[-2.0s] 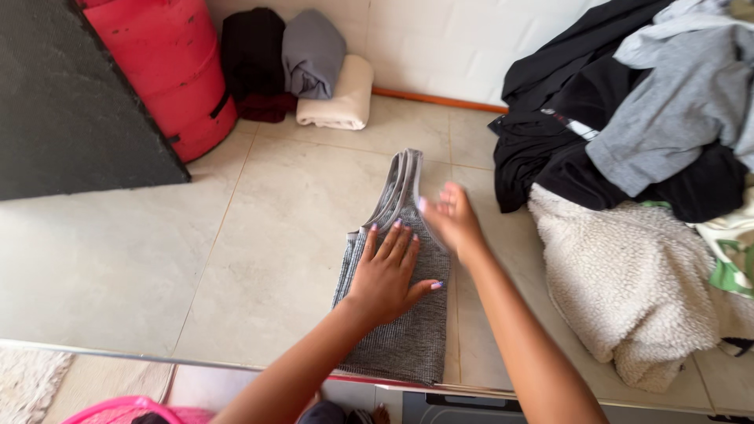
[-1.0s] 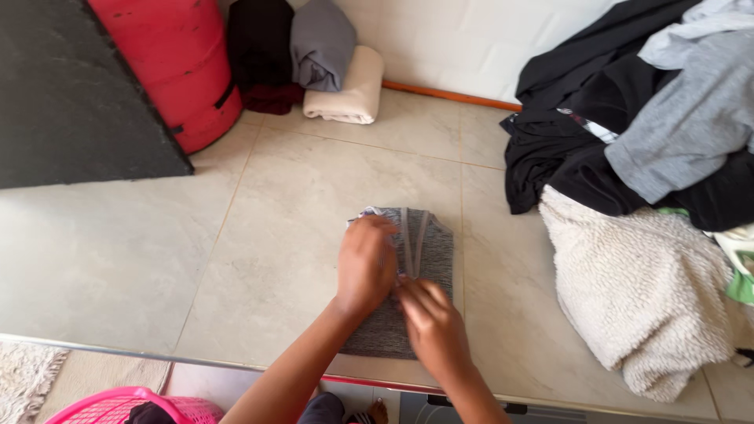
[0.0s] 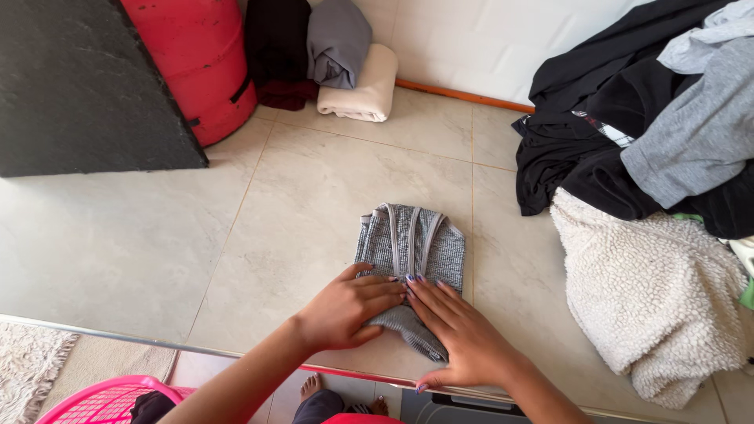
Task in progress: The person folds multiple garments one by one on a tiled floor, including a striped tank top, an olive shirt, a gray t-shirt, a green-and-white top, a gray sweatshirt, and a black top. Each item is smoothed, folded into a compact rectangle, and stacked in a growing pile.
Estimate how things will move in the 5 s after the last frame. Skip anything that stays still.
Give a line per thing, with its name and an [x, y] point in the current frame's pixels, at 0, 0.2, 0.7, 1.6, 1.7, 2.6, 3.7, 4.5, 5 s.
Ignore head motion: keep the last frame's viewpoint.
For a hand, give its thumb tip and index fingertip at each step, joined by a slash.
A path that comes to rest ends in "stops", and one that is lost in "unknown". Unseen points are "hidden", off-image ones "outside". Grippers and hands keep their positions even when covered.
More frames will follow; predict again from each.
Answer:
gray striped tank top: [409, 273] [411, 264] [415, 251] [407, 208] [405, 192] [416, 90] stops
olive long-sleeved shirt: outside outside outside outside outside outside outside [504, 190] [465, 302]
bunch of gray garments: [697, 112] [697, 112] [697, 112] [697, 112] [697, 112] [697, 112] [697, 112] [697, 112] [591, 169]
left hand: [379, 331]/[400, 297] [396, 301]/[395, 278] [392, 253]/[385, 242] [386, 225]/[363, 201] [406, 224]/[394, 198] [417, 120]/[424, 91] [730, 159]/[714, 118] [251, 137]/[261, 141] [432, 257]/[405, 184]
right hand: [415, 376]/[413, 293] [426, 314]/[434, 280] [397, 300]/[412, 264] [404, 220]/[420, 190] [419, 206]/[428, 180] outside outside [706, 216]/[748, 177] [663, 209]/[685, 181]

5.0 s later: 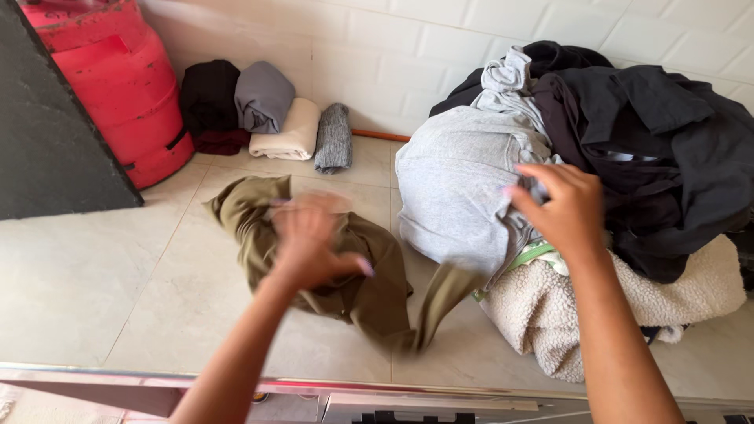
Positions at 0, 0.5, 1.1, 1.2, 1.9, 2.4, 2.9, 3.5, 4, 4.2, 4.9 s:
olive long-sleeved shirt: [336, 261] [224, 205] [224, 205] [224, 205] [224, 205] [224, 205] [224, 205] [224, 205] [224, 205] [224, 205] [237, 254]
bunch of gray garments: [471, 177] [470, 172] [300, 179] [261, 167] [324, 180] [320, 184] [310, 188] [293, 190] [293, 190] [293, 190] [316, 181]
green-and-white top: [528, 258] [528, 258] [443, 288] [434, 260] [402, 243] [388, 246] stops
heap of black and dark clothes: [624, 135] [624, 135] [624, 135] [624, 135] [624, 135] [563, 121] [557, 142] [581, 108] [609, 112] [581, 105] [556, 126]
left hand: [355, 265]/[325, 203] [364, 266]/[350, 200] [234, 168]/[212, 154] [226, 153]/[201, 142] [373, 251]/[387, 178] [360, 219]/[354, 208] [361, 240]/[364, 211] [479, 129]/[461, 97] [485, 133]/[469, 105] [428, 174]/[418, 147] [265, 264]/[235, 205]
right hand: [510, 193]/[520, 171] [470, 183]/[469, 177] [426, 261]/[432, 191] [429, 248]/[425, 203] [402, 230]/[400, 223] [499, 143]/[479, 115] [571, 108]/[580, 59] [517, 167]/[550, 95] [514, 155]/[562, 101] [512, 142]/[560, 91] [372, 179]/[359, 156]

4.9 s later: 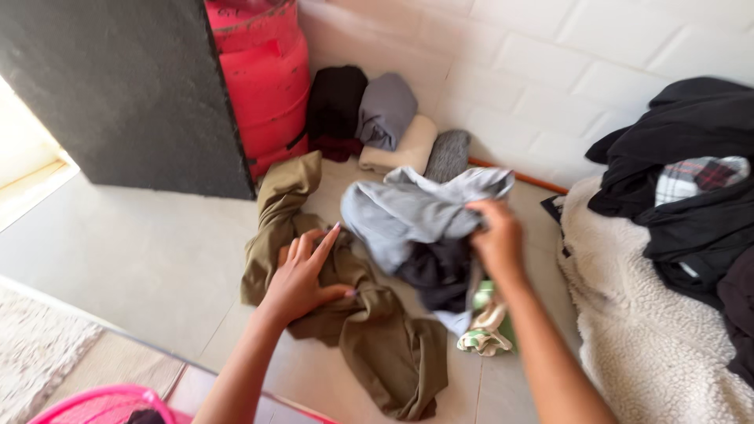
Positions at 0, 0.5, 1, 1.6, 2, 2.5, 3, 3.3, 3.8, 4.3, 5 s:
olive long-sleeved shirt: [336, 294] [335, 273] [390, 251] [467, 275] [510, 277] [464, 352] [415, 349] [407, 342] [386, 341] [352, 324] [346, 310]
bunch of gray garments: [424, 224] [557, 172] [544, 188] stops
green-and-white top: [489, 324] [602, 251] [586, 262] stops
left hand: [351, 293]/[335, 226] [348, 275]/[348, 249] [373, 190]/[384, 187] [518, 160]/[500, 146] [446, 249]/[456, 219] [385, 152]/[337, 152] [369, 300]/[344, 251] [310, 325]/[298, 288] [242, 224]/[231, 216] [304, 312]/[293, 273] [337, 232]/[340, 223]
right hand: [480, 228]/[473, 202] [573, 187]/[566, 171] [414, 300]/[440, 260] [499, 215]/[548, 171] [605, 195]/[613, 167] [709, 301]/[673, 265] [496, 303]/[512, 286] [470, 399]/[491, 358] [564, 373]/[568, 367] [431, 376]/[431, 356] [381, 290]/[381, 262]

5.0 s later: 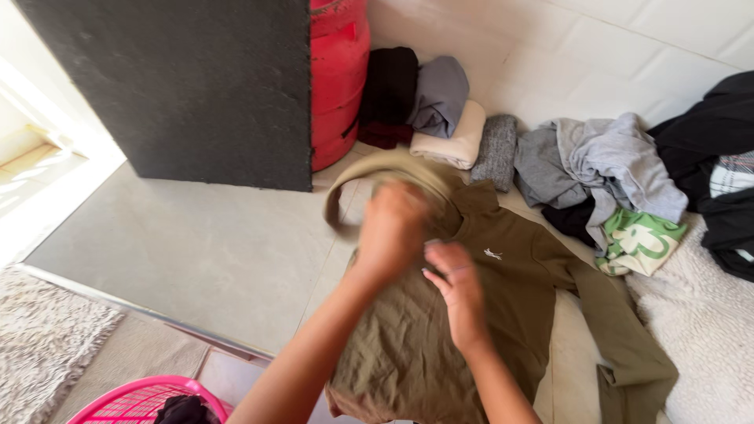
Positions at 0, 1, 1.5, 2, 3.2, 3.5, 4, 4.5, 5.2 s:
olive long-sleeved shirt: [442, 300] [447, 308] [440, 304] [435, 301] [461, 300] [460, 308] [430, 312] [447, 314] [442, 316]
left hand: [408, 222]/[410, 212] [413, 239]/[406, 231] [379, 188]/[376, 186] [367, 249]/[378, 232] [431, 224]/[425, 200] [421, 270]/[417, 231] [466, 340]/[467, 286] [607, 320]/[592, 255] [389, 209]/[385, 200]
right hand: [457, 279]/[449, 252] [568, 283]/[608, 280] [591, 266]/[594, 256] [551, 267]/[552, 257] [523, 268]/[535, 242] [546, 362]/[554, 330] outside [733, 329]/[735, 298] [582, 301]/[579, 285]

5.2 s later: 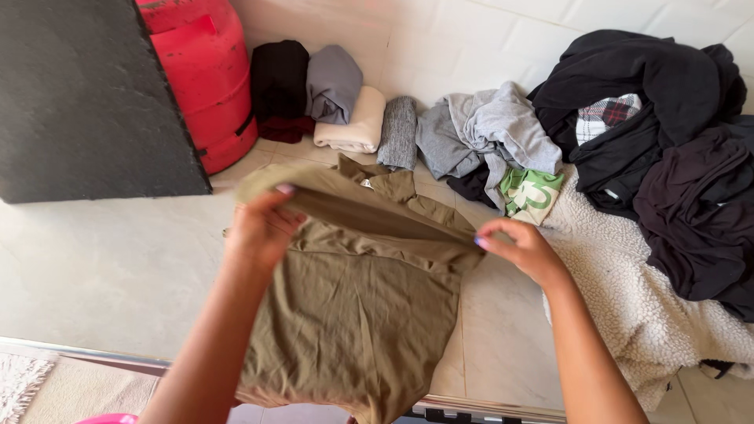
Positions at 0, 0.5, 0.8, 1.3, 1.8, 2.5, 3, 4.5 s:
olive long-sleeved shirt: [353, 289] [336, 281] [358, 283] [368, 275] [370, 281] [372, 292] [374, 285] [366, 280]
left hand: [280, 195]/[275, 187] [192, 193]/[199, 189] [211, 211]/[219, 209] [235, 211]/[243, 202] [257, 220]/[263, 212] [264, 213]/[257, 209] [275, 213]/[256, 196] [453, 338]/[461, 283]
right hand: [479, 248]/[476, 234] [421, 272]/[435, 242] [460, 282]/[464, 270] [470, 275]/[471, 270] [477, 302]/[476, 288] [453, 241]/[458, 240] [445, 226]/[456, 216] outside/[531, 387]

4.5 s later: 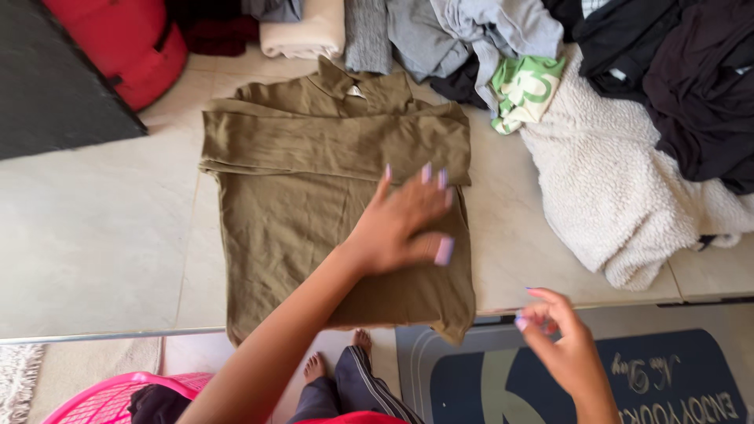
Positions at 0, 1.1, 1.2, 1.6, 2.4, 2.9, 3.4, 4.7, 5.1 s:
olive long-sleeved shirt: [342, 206] [353, 217] [352, 215] [356, 170] [347, 196] [338, 191] [338, 211] [342, 177] [336, 174]
left hand: [442, 253]/[446, 195] [224, 375]/[259, 330] [225, 353]/[265, 331] [243, 178]/[236, 179] [290, 227]/[272, 196] [292, 206]/[260, 167] [274, 353]/[293, 263] [281, 231]/[281, 206] [293, 255]/[303, 211]
right hand: [512, 323]/[520, 286] [482, 281]/[474, 274] [477, 269]/[468, 264] [467, 141]/[457, 142] [431, 233]/[435, 208] [393, 191]/[395, 153] [353, 207]/[353, 165] [381, 256]/[396, 225] [372, 240]/[370, 218]

